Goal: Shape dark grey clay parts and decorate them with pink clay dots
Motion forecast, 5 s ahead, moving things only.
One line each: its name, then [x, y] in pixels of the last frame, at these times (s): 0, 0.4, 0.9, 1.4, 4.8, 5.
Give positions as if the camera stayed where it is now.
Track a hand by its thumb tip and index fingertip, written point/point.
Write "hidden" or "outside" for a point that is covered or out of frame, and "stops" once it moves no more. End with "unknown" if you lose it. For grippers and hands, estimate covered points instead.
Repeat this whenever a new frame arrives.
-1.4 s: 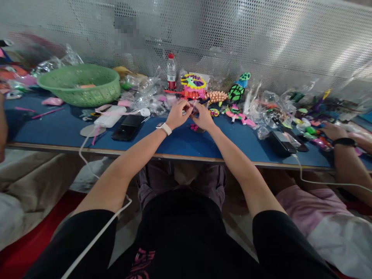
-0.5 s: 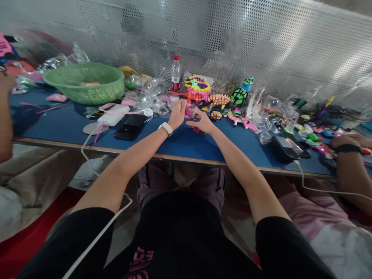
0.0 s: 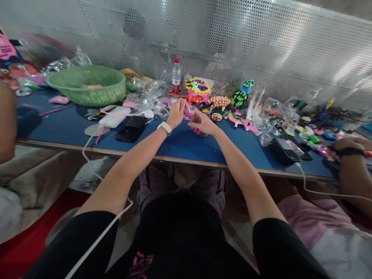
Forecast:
left hand: [187, 97]/[183, 109] [183, 95]/[179, 107] [180, 93]/[179, 106] [182, 105]/[177, 112] [193, 113]/[197, 114] [193, 113]/[197, 110]
right hand: [185, 125]/[188, 118] [196, 109]/[198, 110] [196, 108]/[196, 108] [200, 105]/[199, 103] unknown

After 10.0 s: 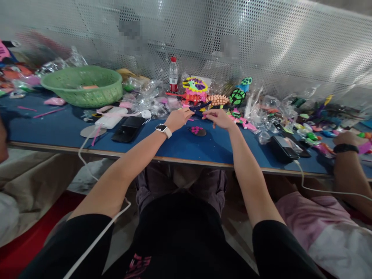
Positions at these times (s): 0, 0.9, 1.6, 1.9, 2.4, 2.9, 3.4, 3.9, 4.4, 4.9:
small lump of pink clay: [205, 115] hidden hidden hidden [211, 120] [210, 121] stops
left hand: [189, 115]/[194, 115] [192, 119]/[188, 120] [191, 115]/[192, 117] [191, 118]/[191, 121] stops
right hand: [202, 116]/[202, 116] [200, 123]/[199, 124] [198, 124]/[199, 125] [199, 129]/[200, 128] [198, 128]/[201, 128] [198, 130]/[202, 127] [197, 131]/[202, 128] [196, 132]/[202, 128] [201, 129]/[203, 130] [200, 130]/[200, 130]

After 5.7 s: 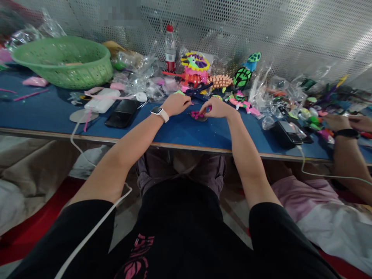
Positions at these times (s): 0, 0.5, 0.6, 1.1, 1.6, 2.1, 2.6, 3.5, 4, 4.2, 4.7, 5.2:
small lump of pink clay: [209, 109] [209, 108] [208, 109] [208, 107] [204, 101] [203, 100] [204, 103] stops
left hand: [189, 103]/[188, 106] [189, 104]/[188, 107] [189, 104]/[188, 107] [191, 104]/[190, 107] [196, 96]/[199, 95] [121, 113]/[121, 100] [120, 119]/[121, 105] [117, 113]/[119, 107] [127, 115]/[120, 106] [130, 120]/[123, 106] [132, 119]/[125, 107] [117, 108]/[131, 110]
right hand: [205, 116]/[198, 116] [203, 116]/[200, 117] [202, 116]/[200, 118] [200, 114]/[199, 114] [192, 102]/[192, 102] [189, 99]/[190, 100] [189, 103]/[192, 106] stops

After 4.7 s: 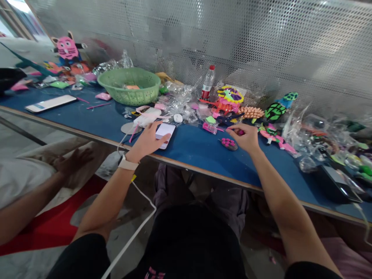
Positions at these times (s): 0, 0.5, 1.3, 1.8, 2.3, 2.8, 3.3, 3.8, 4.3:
small lump of pink clay: [240, 133] [238, 131] [237, 130] [237, 130] [237, 130] [238, 131] [238, 130] [246, 127] [246, 126]
left hand: [168, 135]/[164, 123] [159, 124]/[167, 126] [157, 127]/[165, 129] [157, 125]/[165, 128] [159, 125]/[167, 135] [155, 122]/[164, 128] [163, 127]/[168, 125] [226, 151]/[233, 140] [226, 146]/[233, 136]
right hand: [225, 129]/[226, 131] [225, 129]/[225, 129] [224, 127]/[225, 127] [224, 127]/[225, 128] [223, 126]/[225, 128] [225, 128]/[225, 128] [223, 130]/[225, 129] [232, 124]/[235, 125] [232, 122]/[234, 123]

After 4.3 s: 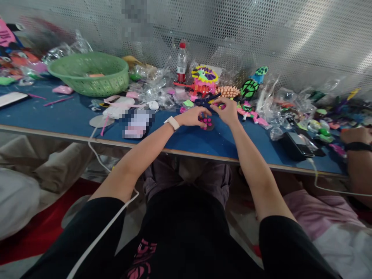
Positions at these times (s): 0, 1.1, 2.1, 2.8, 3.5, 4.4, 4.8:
dark grey clay piece with pink dots: [207, 122] [199, 107] [200, 109] [200, 109] hidden [198, 110] [198, 109]
small lump of pink clay: [221, 106] [220, 106] [213, 108] [217, 107] [216, 107] [215, 113] [213, 110]
left hand: [204, 129]/[210, 119] [202, 108]/[202, 104] [206, 104]/[203, 108] [205, 105]/[203, 106] unknown
right hand: [208, 105]/[210, 105] [207, 104]/[207, 102] [203, 107]/[202, 107] [202, 103]/[205, 106] [199, 105]/[204, 104] [209, 103]/[214, 105] [208, 99]/[211, 101]

